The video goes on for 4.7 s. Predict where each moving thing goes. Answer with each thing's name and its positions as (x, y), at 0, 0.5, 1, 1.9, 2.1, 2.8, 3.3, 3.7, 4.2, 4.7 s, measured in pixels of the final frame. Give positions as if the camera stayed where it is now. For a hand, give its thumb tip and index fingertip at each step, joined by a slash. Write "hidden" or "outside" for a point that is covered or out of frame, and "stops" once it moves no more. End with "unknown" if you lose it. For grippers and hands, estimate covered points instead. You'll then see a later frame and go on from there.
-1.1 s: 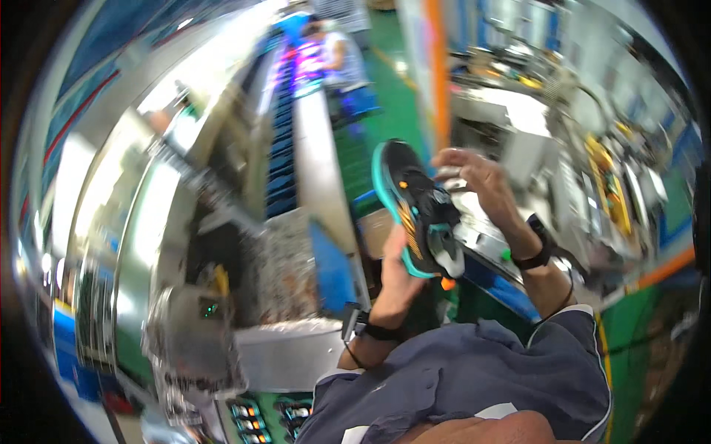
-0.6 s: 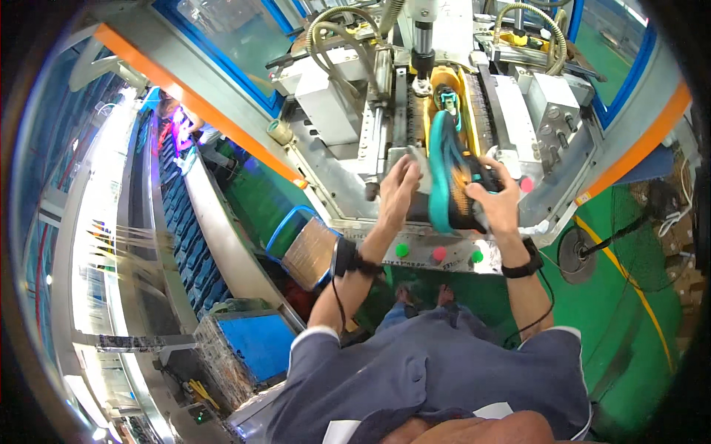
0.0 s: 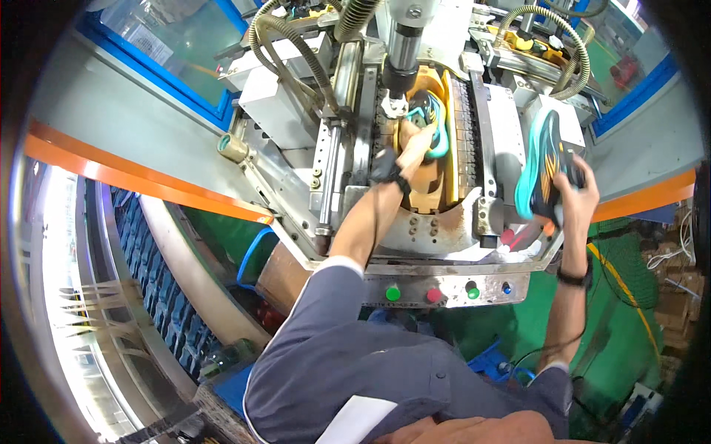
black sneaker with teal sole: (549, 169) (438, 122) (415, 156) hidden hidden hidden hidden hidden hidden hidden
black sneaker with teal sole: (428, 122) (323, 266) (316, 383) outside outside outside stops
left hand: (431, 127)/(417, 119) (332, 307)/(324, 284) (339, 366)/(338, 355) outside/(330, 442) outside outside outside unknown
right hand: (560, 174)/(571, 159) (434, 104)/(443, 96) (382, 227)/(378, 221) (229, 338)/(221, 332) (201, 361)/(195, 353) (191, 308)/(189, 290) (197, 359)/(199, 346) (198, 378)/(201, 366) (206, 387)/(205, 375) (206, 386)/(202, 375)

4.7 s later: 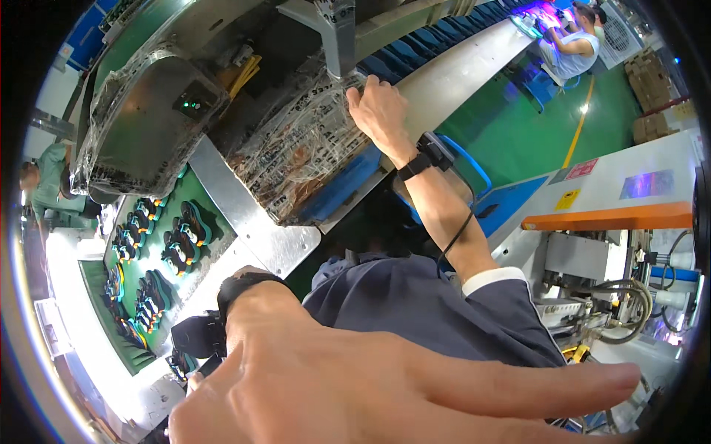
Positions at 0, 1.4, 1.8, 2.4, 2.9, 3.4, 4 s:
black sneaker with teal sole: hidden hidden (135, 28) (135, 28) (132, 28) (315, 164) (515, 381)
left hand: outside outside (238, 172)/(284, 126) (309, 162)/(318, 135) (297, 162)/(287, 164) (249, 126)/(349, 153) (512, 396)/(534, 366)
right hand: (352, 90)/(371, 89) (357, 87)/(374, 84) (294, 102)/(296, 85) (134, 10)/outside (121, 28)/(124, 7) (288, 187)/(223, 147) (505, 400)/(519, 397)

